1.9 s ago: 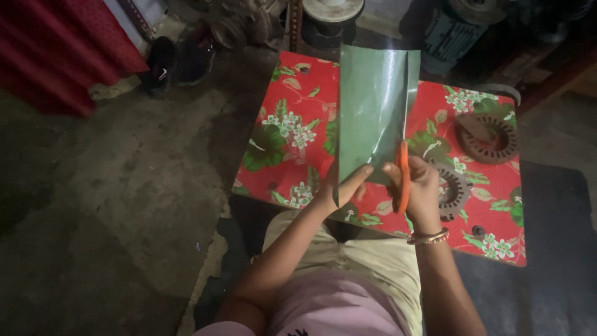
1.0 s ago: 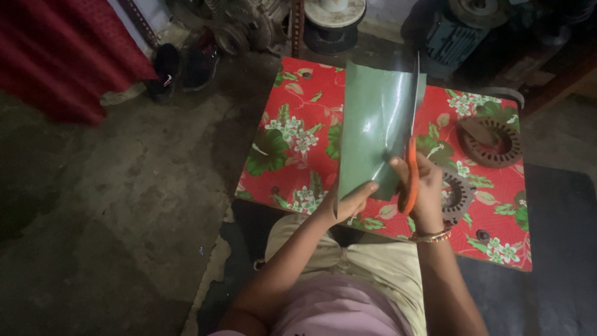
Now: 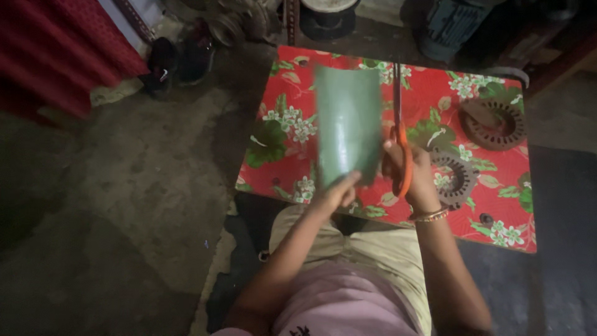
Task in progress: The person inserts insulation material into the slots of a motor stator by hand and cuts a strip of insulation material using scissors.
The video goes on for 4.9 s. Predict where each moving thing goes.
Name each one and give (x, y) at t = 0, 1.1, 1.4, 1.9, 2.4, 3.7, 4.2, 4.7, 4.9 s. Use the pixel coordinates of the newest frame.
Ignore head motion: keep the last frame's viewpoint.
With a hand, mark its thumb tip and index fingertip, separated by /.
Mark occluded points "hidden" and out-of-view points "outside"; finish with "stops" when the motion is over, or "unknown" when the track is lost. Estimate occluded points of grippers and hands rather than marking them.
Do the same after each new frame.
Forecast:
orange-handled scissors: (399, 129) (464, 138) (459, 142) (453, 148) (452, 149) (457, 155) (440, 132) (464, 127) (477, 121)
green insulation sheet: (348, 124) (299, 132) stops
narrow green insulation strip: hidden (354, 88) (347, 80) (348, 80) (349, 82) hidden (402, 109) (395, 110) (394, 103)
left hand: (355, 174)/(356, 182) (375, 155)/(378, 146) (348, 113)/(370, 104) (361, 113)/(367, 113) (357, 113)/(372, 108) (371, 106)/(374, 105) (370, 73)/(373, 67) (361, 78)/(359, 66) (382, 112)/(392, 86)
right hand: (389, 143)/(389, 155) (452, 147)/(443, 148) (447, 150)/(439, 154) (442, 155)/(437, 153) (441, 157)/(435, 151) (443, 162)/(445, 159) (424, 145)/(423, 141) (426, 149)/(436, 137) (439, 143)/(450, 126)

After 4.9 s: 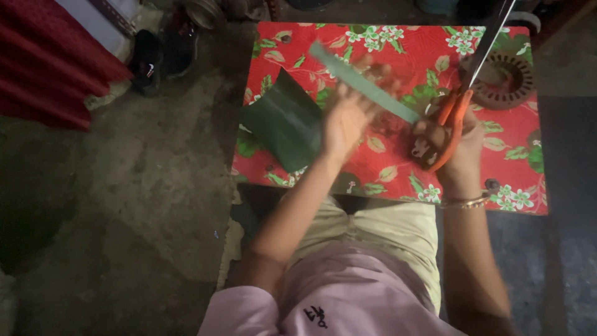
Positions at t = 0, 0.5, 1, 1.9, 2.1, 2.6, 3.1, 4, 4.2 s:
orange-handled scissors: (465, 93) (464, 102) (445, 154) (442, 106) (436, 109) (436, 120) (433, 160) (424, 167) (420, 167)
narrow green insulation strip: (366, 86) (361, 125) (355, 125) (403, 130) (392, 141) (390, 118) (399, 110) (400, 123) (401, 125)
left hand: (356, 96)/(366, 64) (394, 118)/(399, 92) (383, 112)/(380, 81) (385, 123)/(393, 104) (400, 113)/(405, 107) (397, 99)/(395, 105) (404, 111)/(407, 111) (400, 130)/(403, 131) (396, 131)/(395, 137)
right hand: (424, 122)/(436, 101) (440, 133)/(442, 117) (429, 182)/(434, 161) (400, 134)/(417, 111) (391, 138)/(417, 118) (401, 150)/(418, 121) (422, 198)/(432, 161) (420, 195)/(423, 170) (416, 195)/(420, 176)

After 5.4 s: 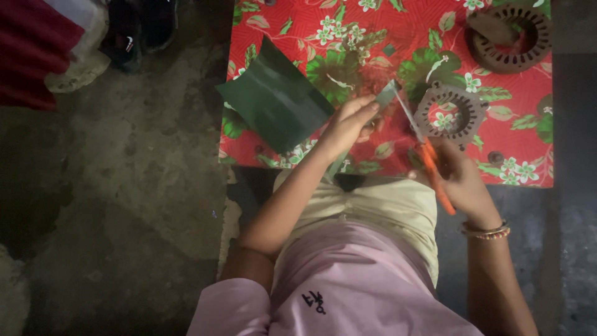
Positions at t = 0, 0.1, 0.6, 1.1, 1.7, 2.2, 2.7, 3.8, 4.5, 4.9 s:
narrow green insulation strip: (381, 101) (383, 99) (390, 100) (392, 103) (387, 105) (378, 103) (383, 97) (390, 109) (378, 108) (383, 108)
left hand: (376, 105)/(388, 107) (376, 105)/(387, 106) (387, 105)/(393, 107) (391, 108)/(396, 111) (382, 111)/(383, 121) (370, 106)/(376, 105) (377, 106)/(387, 118) (387, 112)/(386, 130) (375, 107)/(385, 123) (383, 112)/(391, 120)
right hand: (414, 174)/(421, 146) (415, 175)/(424, 146) (412, 178)/(416, 151) (411, 179)/(414, 155) (405, 176)/(407, 159) (407, 172)/(411, 158) (412, 180)/(421, 148) (411, 180)/(415, 159) (405, 183)/(412, 154) (404, 183)/(409, 155)

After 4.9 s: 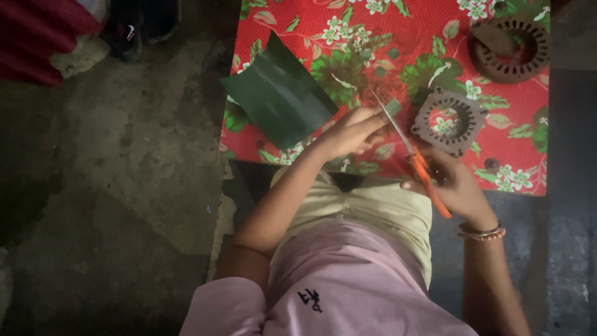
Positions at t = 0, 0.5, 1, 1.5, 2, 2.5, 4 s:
narrow green insulation strip: (387, 112) (384, 120) (386, 119) (390, 112) (378, 103) (379, 105) (383, 113)
left hand: (387, 117)/(394, 124) (372, 126)/(387, 124) (384, 125)/(384, 147) (385, 119)/(389, 125) (370, 107)/(377, 111) (369, 112)/(376, 107) (380, 120)/(376, 135)

